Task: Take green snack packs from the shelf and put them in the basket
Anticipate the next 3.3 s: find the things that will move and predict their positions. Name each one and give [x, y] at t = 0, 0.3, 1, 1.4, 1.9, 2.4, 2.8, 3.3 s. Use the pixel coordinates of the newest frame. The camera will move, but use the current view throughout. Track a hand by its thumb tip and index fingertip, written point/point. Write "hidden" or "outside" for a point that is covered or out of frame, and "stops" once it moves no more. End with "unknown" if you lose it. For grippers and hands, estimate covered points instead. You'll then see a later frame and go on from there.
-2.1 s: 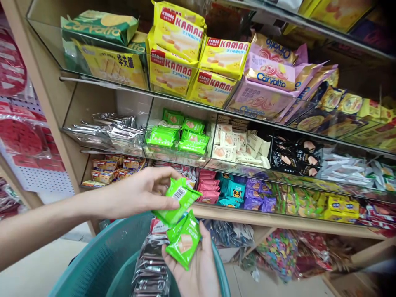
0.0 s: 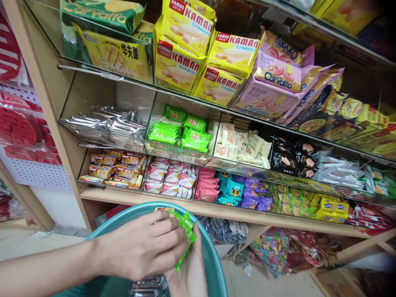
stack of green snack packs: [184, 233] [183, 239] [182, 236] [191, 233] [194, 234] [191, 231] [191, 238] [190, 224]
left hand: [175, 254]/[190, 248] [175, 253]/[192, 244] [184, 227]/[186, 203] [188, 247]/[193, 219] [192, 249]/[197, 219] [190, 240]/[192, 219] [180, 259]/[195, 212] [175, 244]/[199, 197]
right hand: [194, 223]/[175, 216] [193, 223]/[175, 220] [198, 225]/[182, 217] [203, 229]/[184, 215] [205, 230]/[187, 220] [204, 227]/[184, 214] [192, 228]/[184, 215] [192, 226]/[181, 211]

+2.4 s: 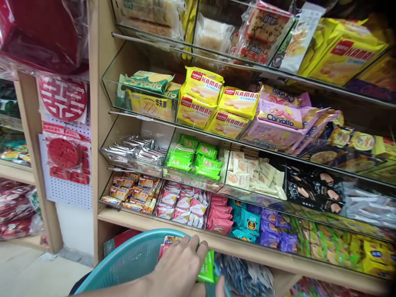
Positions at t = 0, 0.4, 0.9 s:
stack of green snack packs: [205, 266] [206, 275] [206, 257]
left hand: [205, 279]/[206, 252] outside/[210, 244] [191, 280]/[214, 227]
right hand: [220, 263]/[199, 245] [207, 262]/[198, 246] [209, 260]/[196, 241]

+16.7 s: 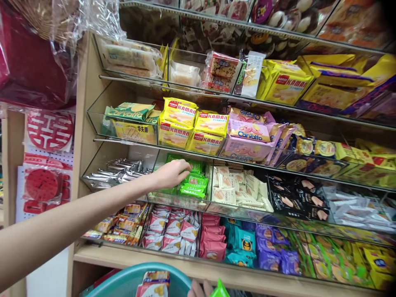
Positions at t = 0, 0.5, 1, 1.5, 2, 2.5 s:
stack of green snack packs: hidden hidden hidden [181, 274] [176, 283] [155, 274]
left hand: [189, 172]/[191, 174] [192, 167]/[195, 163] [185, 166]/[187, 165] [182, 266]/[180, 262] [179, 275]/[181, 266] [156, 293]/[160, 255]

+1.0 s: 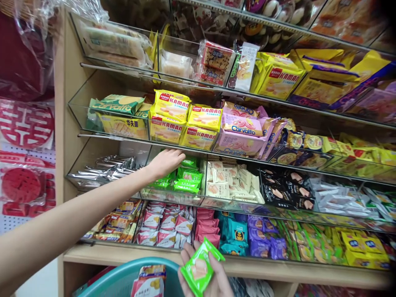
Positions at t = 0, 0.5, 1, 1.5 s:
stack of green snack packs: hidden [175, 270] [171, 278] [149, 272]
left hand: [179, 162]/[181, 161] [176, 263]/[174, 258] [173, 271]/[175, 261] [150, 290]/[154, 253]

